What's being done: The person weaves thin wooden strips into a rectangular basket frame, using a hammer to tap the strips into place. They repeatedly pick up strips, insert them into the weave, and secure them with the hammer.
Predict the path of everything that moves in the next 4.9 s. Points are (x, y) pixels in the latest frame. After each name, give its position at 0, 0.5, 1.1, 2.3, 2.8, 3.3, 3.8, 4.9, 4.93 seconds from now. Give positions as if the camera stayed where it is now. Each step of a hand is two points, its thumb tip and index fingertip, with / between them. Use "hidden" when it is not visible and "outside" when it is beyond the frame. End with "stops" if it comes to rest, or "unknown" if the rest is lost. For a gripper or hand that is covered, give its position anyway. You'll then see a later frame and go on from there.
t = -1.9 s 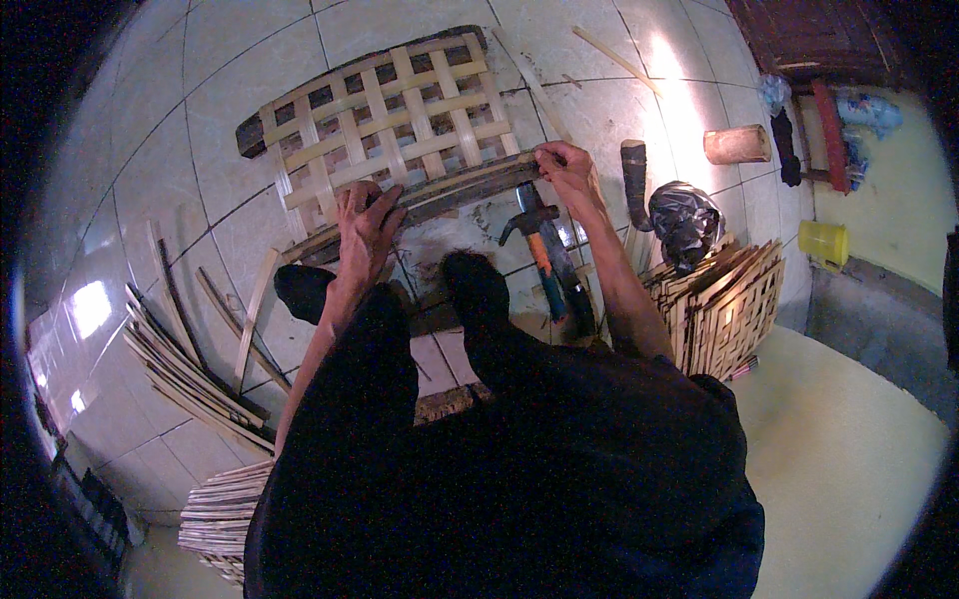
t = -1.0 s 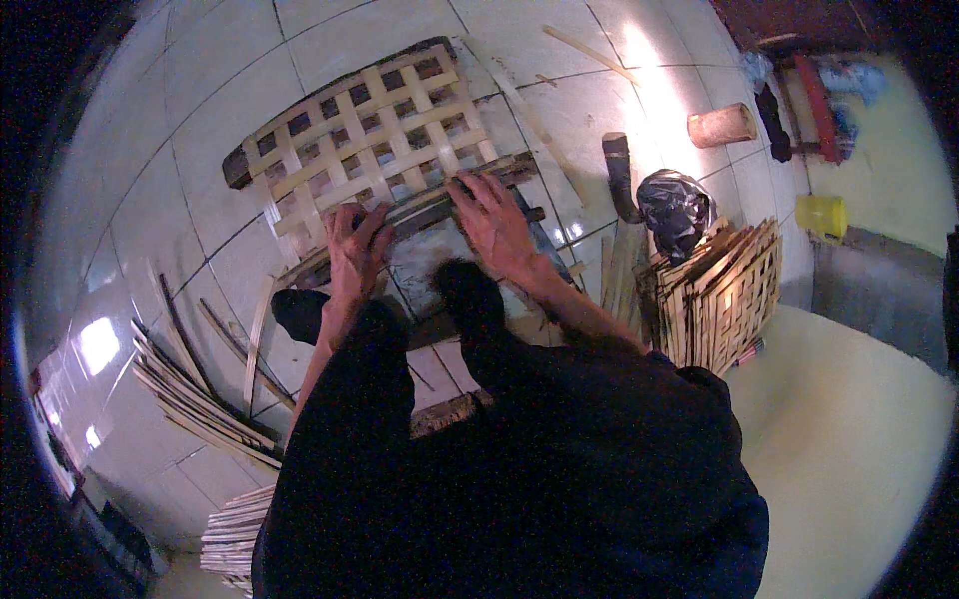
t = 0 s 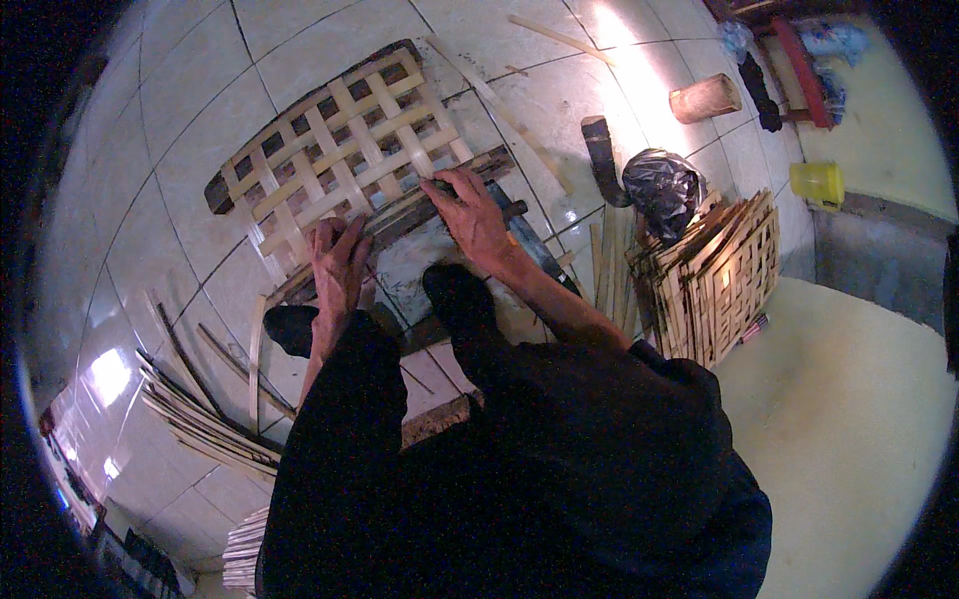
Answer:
claw hammer with orange and black handle: (521, 251) (521, 251) (521, 251) (521, 251) (521, 251) (521, 251) (521, 251) (524, 203) (520, 203)
long thin bamboo edging strip: (390, 213) (391, 212) (373, 215) (370, 224) stops
left hand: (363, 244)/(360, 218) (364, 244)/(361, 216) (400, 190)/(404, 170) (465, 174)/(456, 164) (462, 175)/(454, 163) (473, 170)/(467, 161) (456, 165)/(452, 158) (466, 180)/(460, 171) (467, 181)/(460, 171)
right hand: (448, 210)/(429, 183) (446, 219)/(436, 184) (428, 223)/(422, 190) (672, 180)/(676, 180) (647, 166)/(648, 166) (485, 166)/(476, 169) (536, 219)/(535, 215) (529, 222)/(526, 214) (525, 219)/(523, 211)

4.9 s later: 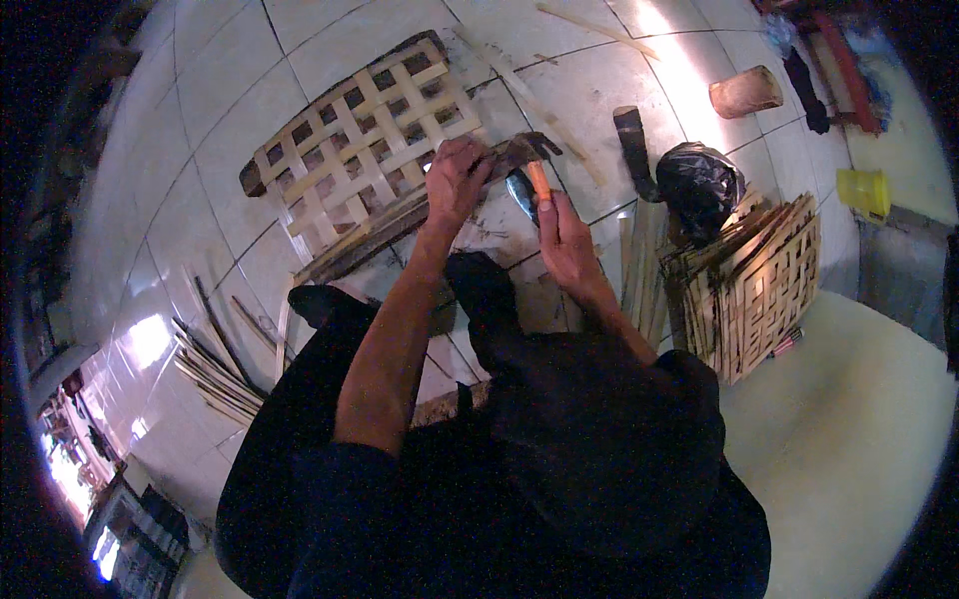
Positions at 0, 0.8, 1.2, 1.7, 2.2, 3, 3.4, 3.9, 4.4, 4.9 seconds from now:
claw hammer with orange and black handle: (541, 187) (539, 171) (531, 176) (529, 174) (536, 163) (546, 173) (524, 176) (586, 194) stops
left hand: (491, 164)/(485, 154) (490, 154)/(483, 145) (489, 157)/(486, 150) (483, 162)/(477, 140) (489, 167)/(483, 149) (483, 162)/(479, 143) (484, 161)/(479, 140) (478, 165)/(477, 142) (256, 177)/(256, 152) (366, 248)/(360, 218)
right hand: (545, 203)/(545, 196) (544, 185)/(539, 187) (537, 189)/(535, 199) (535, 186)/(535, 196) (539, 181)/(536, 185) (534, 183)/(533, 186) (533, 189)/(539, 188) (596, 203)/(606, 195) (707, 167)/(713, 166) (714, 163)/(718, 162)

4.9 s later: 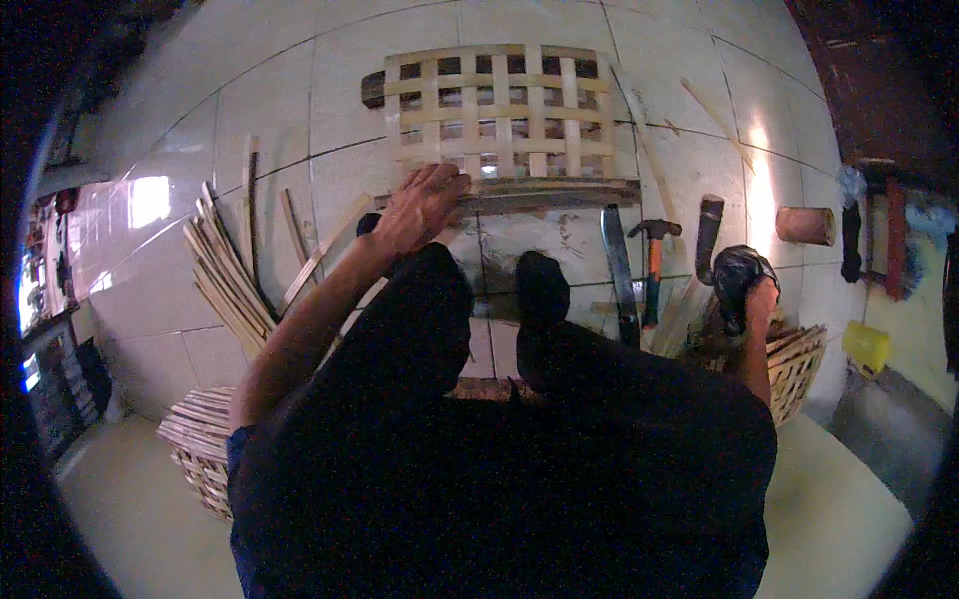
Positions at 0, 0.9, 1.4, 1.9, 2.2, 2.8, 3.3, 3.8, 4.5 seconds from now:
claw hammer with orange and black handle: (655, 261) (655, 261) (655, 261) (655, 261) (655, 261) (652, 260) (622, 252) (566, 228) (579, 232)
left hand: (455, 212)/(465, 182) (481, 212)/(489, 192) (485, 205)/(488, 182) (525, 227)/(539, 196) (527, 236)/(545, 209) (523, 192)/(522, 186) (524, 193)/(526, 183) stops
right hand: (756, 276)/(759, 276) (757, 270)/(761, 266) (578, 203)/(585, 187) (549, 208)/(566, 176) (539, 230)/(553, 195) (648, 278)/(658, 271) (615, 269)/(618, 257) (564, 243)/(571, 244) (574, 246)/(582, 244)

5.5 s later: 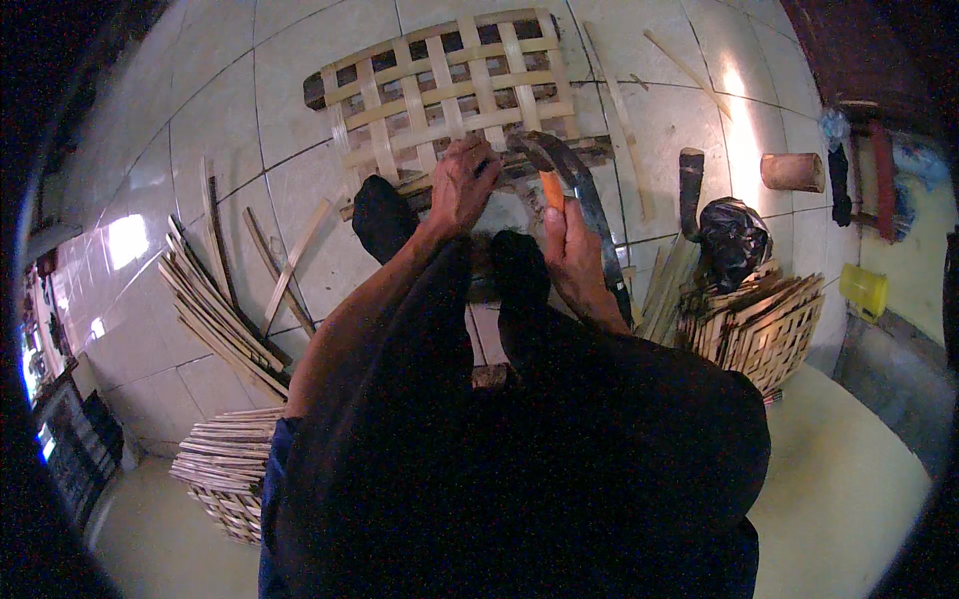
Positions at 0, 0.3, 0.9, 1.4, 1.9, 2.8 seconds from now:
left hand: (496, 168)/(493, 162) (495, 165)/(490, 160) (470, 187)/(480, 158) stops
right hand: (549, 211)/(552, 205) (552, 201)/(559, 190) (553, 210)/(553, 215) (540, 200)/(548, 199) (544, 200)/(549, 187) (552, 203)/(556, 185)

